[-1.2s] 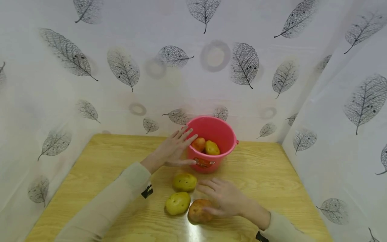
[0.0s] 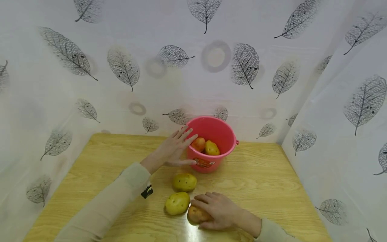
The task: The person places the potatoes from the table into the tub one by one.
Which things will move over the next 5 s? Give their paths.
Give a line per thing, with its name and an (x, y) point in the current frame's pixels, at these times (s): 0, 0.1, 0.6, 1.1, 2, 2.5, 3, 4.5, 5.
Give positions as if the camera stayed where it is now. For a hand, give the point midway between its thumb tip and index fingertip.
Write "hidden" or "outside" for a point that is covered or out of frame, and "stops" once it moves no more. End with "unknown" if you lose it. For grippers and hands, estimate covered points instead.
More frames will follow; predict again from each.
brown potato: (201, 212) (201, 212) (203, 212) (207, 204) (212, 179) (219, 157) (220, 144) (213, 139) (211, 140)
right hand: (193, 214) (194, 215) (196, 214) (200, 206) (206, 183) (213, 159) (215, 145) (208, 139) (207, 140)

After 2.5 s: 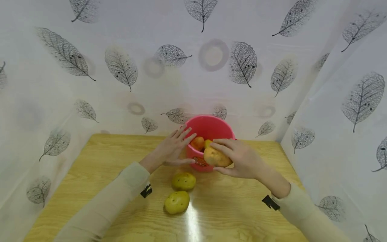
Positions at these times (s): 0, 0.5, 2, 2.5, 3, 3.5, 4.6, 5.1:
brown potato: (218, 156) (218, 143) (211, 138) (210, 139) (212, 147) stops
right hand: (211, 158) (213, 144) (206, 138) (206, 139) (205, 138) (206, 136) (220, 140) (225, 142)

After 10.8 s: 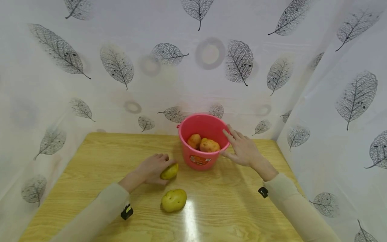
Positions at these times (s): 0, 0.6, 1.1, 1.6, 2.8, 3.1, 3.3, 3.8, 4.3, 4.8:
smaller yellow potato: (169, 171) (171, 161) (173, 150) (175, 144) (196, 134) (200, 133) (200, 133) (200, 134) (191, 142) (191, 142)
left hand: (172, 172) (175, 162) (177, 152) (179, 146) (200, 135) (203, 135) (204, 135) (204, 135) (204, 134) (201, 137)

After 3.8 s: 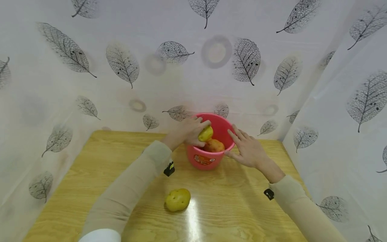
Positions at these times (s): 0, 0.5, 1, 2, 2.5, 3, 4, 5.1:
smaller yellow potato: (205, 134) (195, 142) stops
left hand: (208, 135) (209, 133) (206, 137) (195, 150) (190, 163) (187, 178) (187, 198) (185, 200)

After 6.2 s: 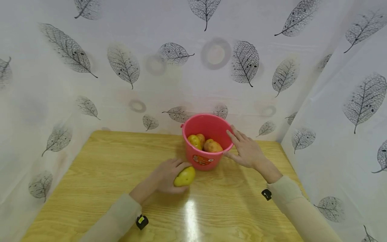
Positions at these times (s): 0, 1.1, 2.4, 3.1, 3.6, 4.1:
larger yellow potato: (184, 176) (197, 157) (204, 137) (206, 138) (205, 141) (205, 145)
left hand: (189, 177) (203, 158) (209, 138) stops

